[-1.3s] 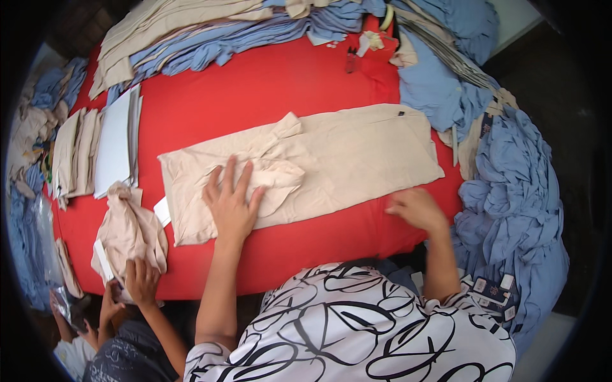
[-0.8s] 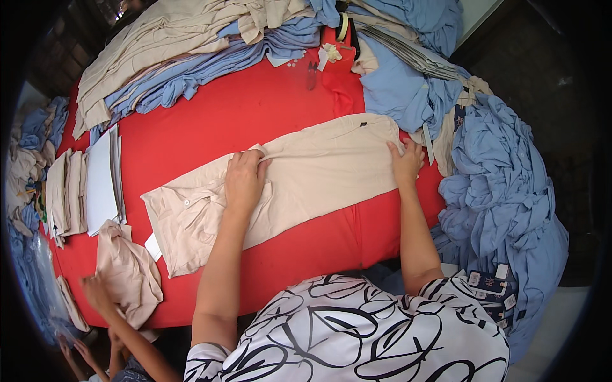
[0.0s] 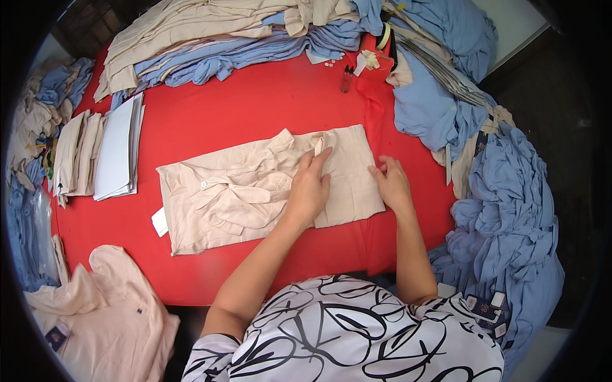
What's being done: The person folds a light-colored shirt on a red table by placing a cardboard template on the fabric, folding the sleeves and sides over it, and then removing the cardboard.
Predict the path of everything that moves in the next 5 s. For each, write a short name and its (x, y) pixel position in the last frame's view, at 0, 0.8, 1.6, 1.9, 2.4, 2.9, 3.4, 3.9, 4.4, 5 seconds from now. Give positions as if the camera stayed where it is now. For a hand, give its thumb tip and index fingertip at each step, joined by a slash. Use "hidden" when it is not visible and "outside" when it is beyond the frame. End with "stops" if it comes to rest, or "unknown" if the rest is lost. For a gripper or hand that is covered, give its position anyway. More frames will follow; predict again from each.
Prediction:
beige shirt with white hang tag: (273, 188) (243, 192) (281, 177) (269, 182) (310, 181) (318, 176) (314, 175) (311, 169) (312, 174) (288, 182)
left hand: (323, 174)/(322, 145) (264, 180)/(263, 169) (248, 174)/(237, 173) (220, 181)/(212, 183) (259, 210)/(248, 190) (306, 123)/(291, 119) (282, 158)/(274, 145) (264, 205)/(253, 208) (267, 212)/(257, 193) (227, 129)/(228, 124)
right hand: (371, 167)/(381, 159) (285, 203)/(279, 191) (337, 137)/(340, 104) (270, 162)/(279, 132) (281, 139)/(287, 114) (337, 200)/(358, 167) (307, 243)/(316, 204) (342, 220)/(353, 218) (341, 237)/(339, 215) (327, 121)/(316, 108)

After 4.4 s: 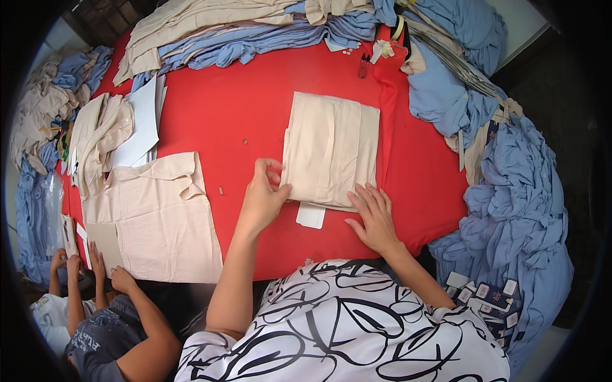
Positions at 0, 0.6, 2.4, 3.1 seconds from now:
beige shirt with white hang tag: (331, 151) (307, 159) (309, 163) (310, 157)
left hand: (287, 185)/(277, 167) (251, 106)/(252, 102) (322, 103)/(319, 99) (287, 137)/(277, 115)
right hand: (357, 216)/(356, 192) (346, 101)/(335, 90) (328, 105)/(325, 99) (335, 144)/(325, 137)

